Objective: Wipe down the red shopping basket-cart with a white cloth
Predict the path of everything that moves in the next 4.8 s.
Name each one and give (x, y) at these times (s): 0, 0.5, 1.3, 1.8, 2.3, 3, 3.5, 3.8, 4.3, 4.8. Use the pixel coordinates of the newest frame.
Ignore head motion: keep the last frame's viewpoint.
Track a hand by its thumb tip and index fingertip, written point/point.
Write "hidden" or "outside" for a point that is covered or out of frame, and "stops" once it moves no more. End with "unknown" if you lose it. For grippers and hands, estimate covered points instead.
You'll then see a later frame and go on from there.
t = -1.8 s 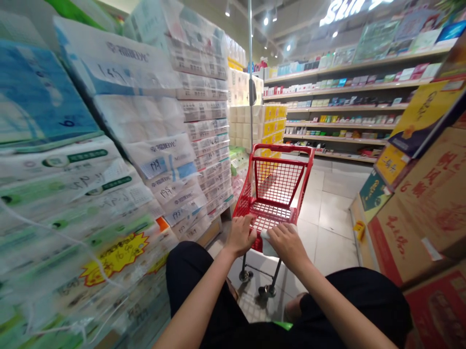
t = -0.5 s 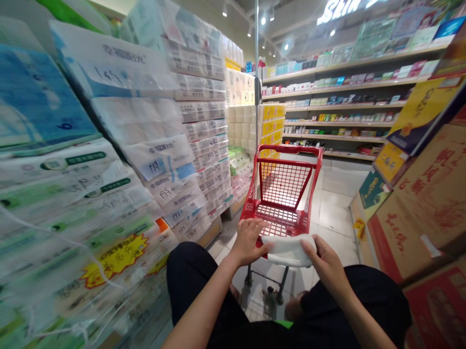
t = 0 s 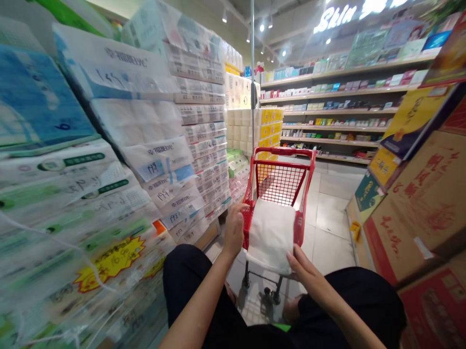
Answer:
red shopping basket-cart: (277, 199) (270, 205) (277, 202) (281, 203) (281, 203) (279, 202) (275, 204) (273, 202) stops
white cloth: (271, 234) (255, 251) (252, 225) (264, 218) (254, 195) (250, 193) (249, 174) (247, 177) (240, 208) (245, 234)
left hand: (242, 214)/(251, 209) (291, 250)/(289, 248) (271, 237)/(273, 234) (262, 232)/(267, 228) (259, 214)/(263, 207) (254, 209)/(255, 197) (254, 189)/(251, 179) (251, 193)/(252, 183) (251, 234)/(249, 217) (247, 237)/(250, 227)
right hand: (291, 252)/(281, 240) (289, 237)/(282, 236) (277, 235)/(277, 238) (278, 241)/(280, 244) (276, 242)/(278, 242) (265, 246)/(268, 243) (256, 260)/(256, 248) (253, 251)/(254, 242) (248, 244)/(252, 218) (253, 237)/(247, 224)

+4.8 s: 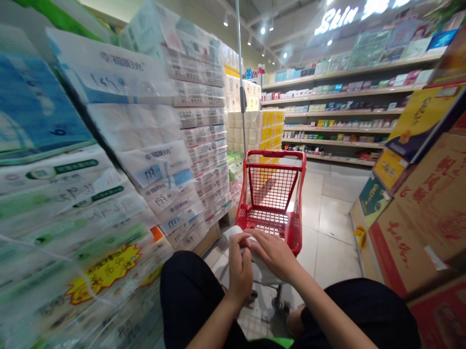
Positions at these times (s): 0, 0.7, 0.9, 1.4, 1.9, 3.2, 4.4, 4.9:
white cloth: (244, 244) (289, 250) (279, 258) (288, 224) (285, 223) (288, 227) (287, 244) (281, 239)
left hand: (246, 247)/(249, 236) (263, 245)/(266, 234) (275, 252)/(276, 241) (258, 246)/(262, 238) (257, 256)/(249, 241) (263, 254)/(252, 251) (261, 238)/(254, 232) (270, 249)/(268, 229)
right hand: (253, 247)/(247, 233) (292, 239)/(286, 234) (278, 252)/(276, 249) (290, 214)/(286, 215) (284, 211)/(282, 213) (289, 226)/(284, 224) (284, 242)/(284, 238) (273, 235)/(272, 236)

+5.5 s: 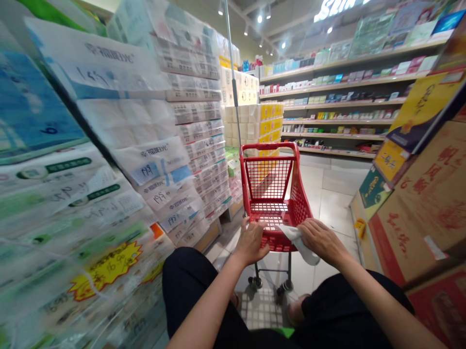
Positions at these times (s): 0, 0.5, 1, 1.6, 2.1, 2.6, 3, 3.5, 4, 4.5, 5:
red shopping basket-cart: (273, 199) (274, 200) (271, 201) (275, 200) (279, 198) (287, 196) stops
white cloth: (299, 241) (285, 236) (285, 243) (264, 246) (283, 226) (262, 229) (310, 207) (269, 225) (251, 223) (258, 233) (258, 238)
left hand: (268, 244)/(269, 227) (273, 249)/(272, 229) (264, 243)/(262, 225) (238, 217)/(241, 217) (238, 211)/(244, 211) (256, 221)/(257, 214) (238, 216)/(242, 213) (242, 219)/(245, 213) (244, 216)/(239, 201) (263, 226)/(265, 218) (259, 230)/(261, 225)
right hand: (302, 235)/(297, 233) (278, 234)/(277, 236) (287, 239)/(287, 237) (270, 243)/(265, 237) (286, 220)/(284, 220) (265, 221)/(266, 221) (314, 202)/(312, 200) (273, 220)/(268, 213) (280, 216)/(277, 210) (277, 220)/(275, 214) (289, 222)/(282, 210)

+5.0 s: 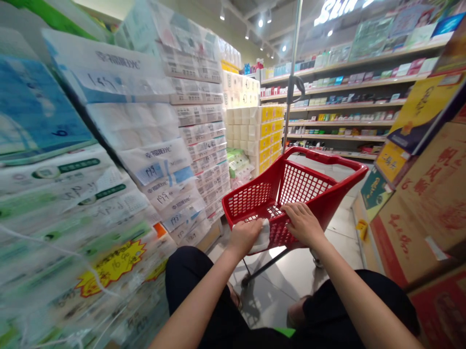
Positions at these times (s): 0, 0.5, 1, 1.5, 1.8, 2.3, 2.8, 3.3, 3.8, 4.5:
red shopping basket-cart: (288, 199) (289, 198) (289, 200) (286, 201) (283, 201) (271, 200) (271, 197) (279, 197) (275, 197) (269, 202)
white cloth: (258, 237) (258, 239) (264, 248) (257, 241) (278, 246) (263, 243) (277, 243) (290, 243) (272, 221) (251, 213)
left hand: (260, 229)/(261, 225) (259, 233)/(257, 233) (266, 245)/(267, 240) (260, 235)/(261, 229) (281, 238)/(281, 232) (262, 236)/(266, 232) (278, 238)/(277, 236) (292, 237)/(293, 231) (276, 214)/(278, 211) (253, 206)/(257, 201)
right hand: (289, 221)/(282, 209) (279, 216)/(273, 213) (291, 223)/(279, 227) (295, 218)/(286, 227) (288, 227)/(290, 236) (289, 227)/(287, 228) (285, 226)/(283, 229) (311, 226)/(301, 221) (314, 225)/(308, 225) (312, 232)/(307, 235)

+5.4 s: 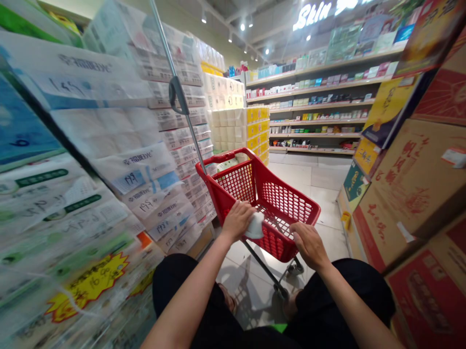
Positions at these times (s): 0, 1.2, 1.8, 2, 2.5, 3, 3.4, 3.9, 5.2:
red shopping basket-cart: (257, 201) (250, 200) (255, 200) (255, 201) (256, 203) (263, 199) (267, 200) (261, 202) (257, 204)
white cloth: (253, 225) (283, 261) (274, 254) (271, 256) (252, 247) (254, 233) (267, 239) (256, 249) (276, 242)
left hand: (254, 216)/(258, 211) (289, 248)/(287, 244) (280, 249)/(274, 246) (278, 252)/(271, 248) (258, 237)/(255, 240) (265, 235)/(266, 230) (253, 230)/(259, 221) (243, 232)/(246, 222) (235, 234)/(233, 242)
right hand: (295, 234)/(290, 233) (288, 239)/(285, 232) (286, 241)/(280, 229) (300, 236)/(302, 232) (283, 239)/(292, 238) (269, 239)/(267, 226) (275, 233)/(272, 218) (255, 240)/(257, 238) (279, 233)/(270, 230)

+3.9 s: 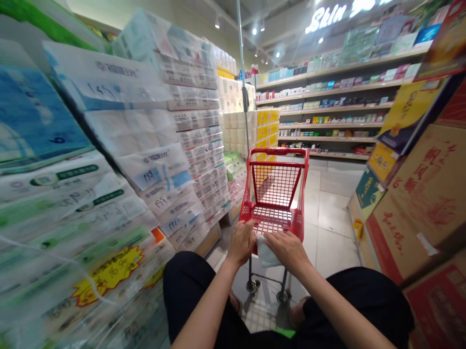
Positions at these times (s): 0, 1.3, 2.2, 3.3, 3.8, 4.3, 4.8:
red shopping basket-cart: (273, 204) (269, 206) (268, 206) (263, 205) (265, 203) (265, 201) (260, 201)
white cloth: (268, 251) (288, 245) (279, 245) (277, 239) (282, 238) (259, 239) (284, 236)
left hand: (254, 233)/(258, 224) (247, 234)/(244, 242) (269, 242)/(271, 243) (271, 245)/(273, 231) (254, 245)/(248, 237) (248, 239)/(254, 227) (259, 240)/(255, 230)
right hand: (267, 241)/(268, 239) (292, 236)/(283, 232) (279, 246)/(273, 241) (283, 241)/(278, 237) (284, 246)/(281, 240) (258, 233)/(259, 235) (294, 238)/(283, 227)

